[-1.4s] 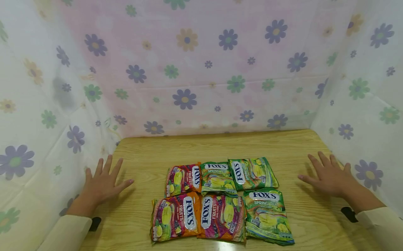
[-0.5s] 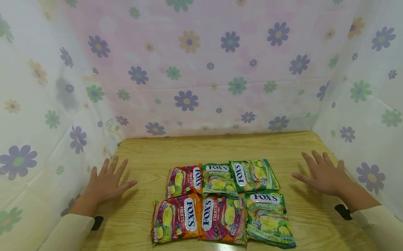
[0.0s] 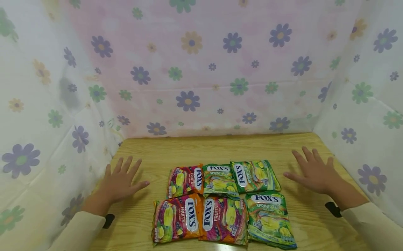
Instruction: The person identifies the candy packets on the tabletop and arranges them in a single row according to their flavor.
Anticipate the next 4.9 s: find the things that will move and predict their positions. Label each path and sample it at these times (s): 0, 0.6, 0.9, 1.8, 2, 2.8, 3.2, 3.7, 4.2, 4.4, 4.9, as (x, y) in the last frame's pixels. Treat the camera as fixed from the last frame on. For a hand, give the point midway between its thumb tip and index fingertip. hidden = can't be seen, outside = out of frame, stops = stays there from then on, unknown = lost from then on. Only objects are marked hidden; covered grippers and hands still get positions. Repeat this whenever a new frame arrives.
right hand: (285, 162) (272, 162) (268, 162) (242, 164) (235, 166) (211, 177) (201, 181) (197, 185) (196, 187) (194, 188) (195, 192)

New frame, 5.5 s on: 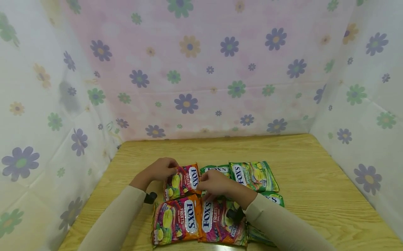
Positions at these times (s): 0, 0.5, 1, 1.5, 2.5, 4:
red and orange Fox's Fruits candy packet: (181, 181) (180, 180) (180, 178) (180, 172) (184, 167) (166, 158)
left hand: (174, 170) (169, 166) (165, 165) (165, 163) (166, 161) (147, 159)
right hand: (192, 185) (192, 181) (194, 175) (190, 177) (192, 165) (173, 159)

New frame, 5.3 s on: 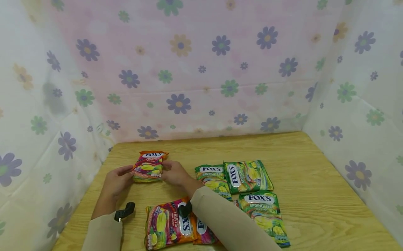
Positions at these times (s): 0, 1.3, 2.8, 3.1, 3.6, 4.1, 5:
left hand: (130, 168) (123, 170) (124, 164) (131, 162) (147, 164) (154, 168) (162, 184)
right hand: (157, 169) (147, 166) (162, 163) (166, 163) (169, 168) (171, 176) (181, 198)

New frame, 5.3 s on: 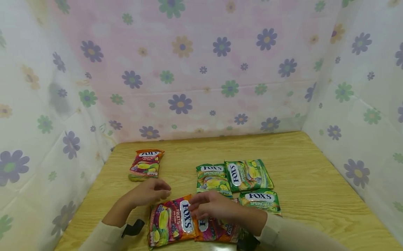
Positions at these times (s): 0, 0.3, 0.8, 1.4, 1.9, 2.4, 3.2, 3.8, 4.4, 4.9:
red and orange Fox's Fruits candy packet: (173, 221) (173, 221) (173, 221) (171, 219) (171, 218) (169, 215) (170, 208) (171, 198) (174, 188) (174, 180)
left hand: (166, 190) (168, 193) (170, 195) (169, 195) (169, 195) (167, 194) (164, 191) (161, 185) (157, 179) (156, 173)
right hand: (187, 206) (188, 221) (186, 235) (184, 231) (181, 237) (179, 229) (182, 215) (185, 199) (187, 187) (186, 178)

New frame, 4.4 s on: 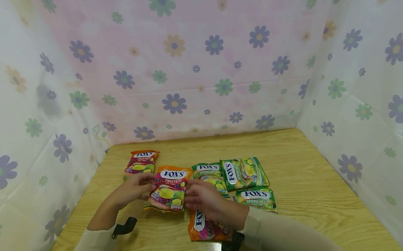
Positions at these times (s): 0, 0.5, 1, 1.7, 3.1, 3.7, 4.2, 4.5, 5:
red and orange Fox's Fruits candy packet: (141, 164) (141, 164) (141, 164) (141, 164) (141, 164) (141, 164) (141, 164) (141, 164) (137, 155)
red and orange Fox's Fruits candy packet: (169, 188) (170, 180) (170, 173) (170, 163) stops
left hand: (152, 180) (152, 174) (151, 169) (152, 159) stops
right hand: (183, 187) (181, 178) (181, 171) (181, 159) (178, 155) (178, 154) (178, 156) (177, 157) (172, 161)

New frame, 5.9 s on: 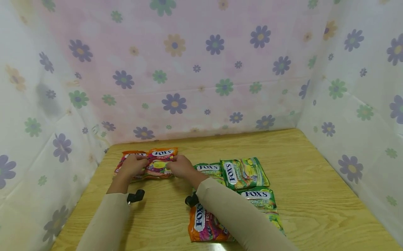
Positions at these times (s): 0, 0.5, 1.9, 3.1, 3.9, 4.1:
left hand: (145, 159) (144, 161) (145, 162) (154, 159) (165, 167) (167, 171)
right hand: (165, 162) (165, 163) (166, 166) (174, 164) (189, 169) (196, 169)

